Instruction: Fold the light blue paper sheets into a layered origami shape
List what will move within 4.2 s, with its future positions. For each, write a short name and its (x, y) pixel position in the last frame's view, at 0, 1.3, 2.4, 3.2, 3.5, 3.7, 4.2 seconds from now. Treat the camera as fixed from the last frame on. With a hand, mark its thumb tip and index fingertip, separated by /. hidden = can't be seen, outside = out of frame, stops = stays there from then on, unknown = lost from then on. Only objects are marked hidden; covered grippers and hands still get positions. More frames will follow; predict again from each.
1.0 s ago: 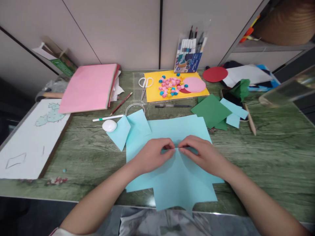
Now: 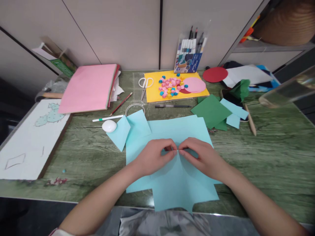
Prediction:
light blue paper square: (171, 180) (168, 163) (166, 148) (168, 134) (167, 132) stops
left hand: (176, 152)/(178, 156) (166, 138)/(163, 143) (160, 130)/(150, 135) (153, 123)/(156, 120) (161, 130)/(158, 112) (160, 129)/(163, 120) (160, 129)/(162, 119)
right hand: (180, 151)/(180, 154) (186, 136)/(187, 140) (198, 125)/(200, 129) (204, 121)/(207, 122) (206, 118)/(209, 122) (208, 117)/(213, 123) (209, 116)/(217, 124)

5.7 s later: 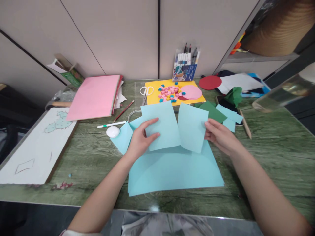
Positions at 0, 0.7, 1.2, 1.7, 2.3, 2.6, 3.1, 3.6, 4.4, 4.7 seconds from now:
light blue paper square: (161, 126) (159, 119) (155, 115) (154, 114) (180, 143) (177, 153) (170, 156) stops
light blue paper piece with uneven edge: (192, 128) (196, 118) (198, 114) (200, 113) (214, 113) stops
left hand: (159, 133)/(157, 120) (159, 134)/(157, 119) (157, 132)/(157, 122) (157, 132)/(155, 118) (180, 161)/(178, 143) (163, 157)/(165, 145) (167, 162)/(166, 146) (166, 161)/(167, 145) (171, 168)/(171, 146) (171, 167)/(172, 146)
right hand: (202, 125)/(200, 124) (203, 124)/(205, 127) (202, 127)/(203, 126) (205, 122)/(209, 126) (191, 137)/(188, 124) (190, 141)/(185, 133) (188, 158)/(174, 147) (187, 159)/(173, 156) (178, 170)/(169, 161) (176, 175)/(169, 160)

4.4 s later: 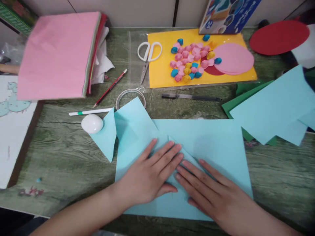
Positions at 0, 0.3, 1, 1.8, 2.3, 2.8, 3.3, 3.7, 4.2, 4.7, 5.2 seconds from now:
left hand: (179, 193)/(182, 156) (178, 190)/(183, 155) (178, 183)/(180, 149) (178, 182)/(179, 148) (178, 183)/(179, 148) (177, 183)/(178, 149) (178, 183)/(178, 148) (178, 186)/(178, 149) (178, 189)/(178, 148) stops

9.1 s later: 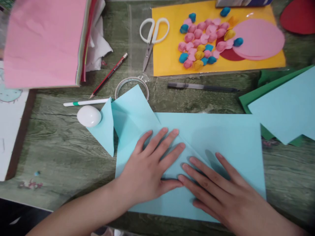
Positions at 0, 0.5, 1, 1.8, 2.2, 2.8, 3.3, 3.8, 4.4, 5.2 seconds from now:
right hand: (191, 198)/(181, 179) (194, 193)/(180, 178) (193, 196)/(181, 179) (193, 197)/(181, 179) (192, 195)/(180, 178) (191, 198)/(180, 179) stops

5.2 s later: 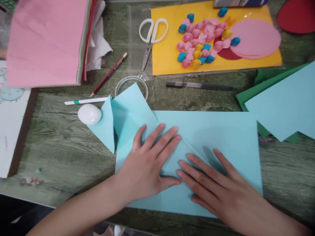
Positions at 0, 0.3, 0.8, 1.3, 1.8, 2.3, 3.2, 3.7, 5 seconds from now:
right hand: (189, 194)/(179, 175) (191, 193)/(179, 178) (192, 193)/(179, 176) (191, 193)/(179, 175) (189, 194)/(179, 175) (189, 195)/(179, 176) (215, 186)/(206, 173) (185, 165)/(186, 158) (198, 150)/(194, 150)

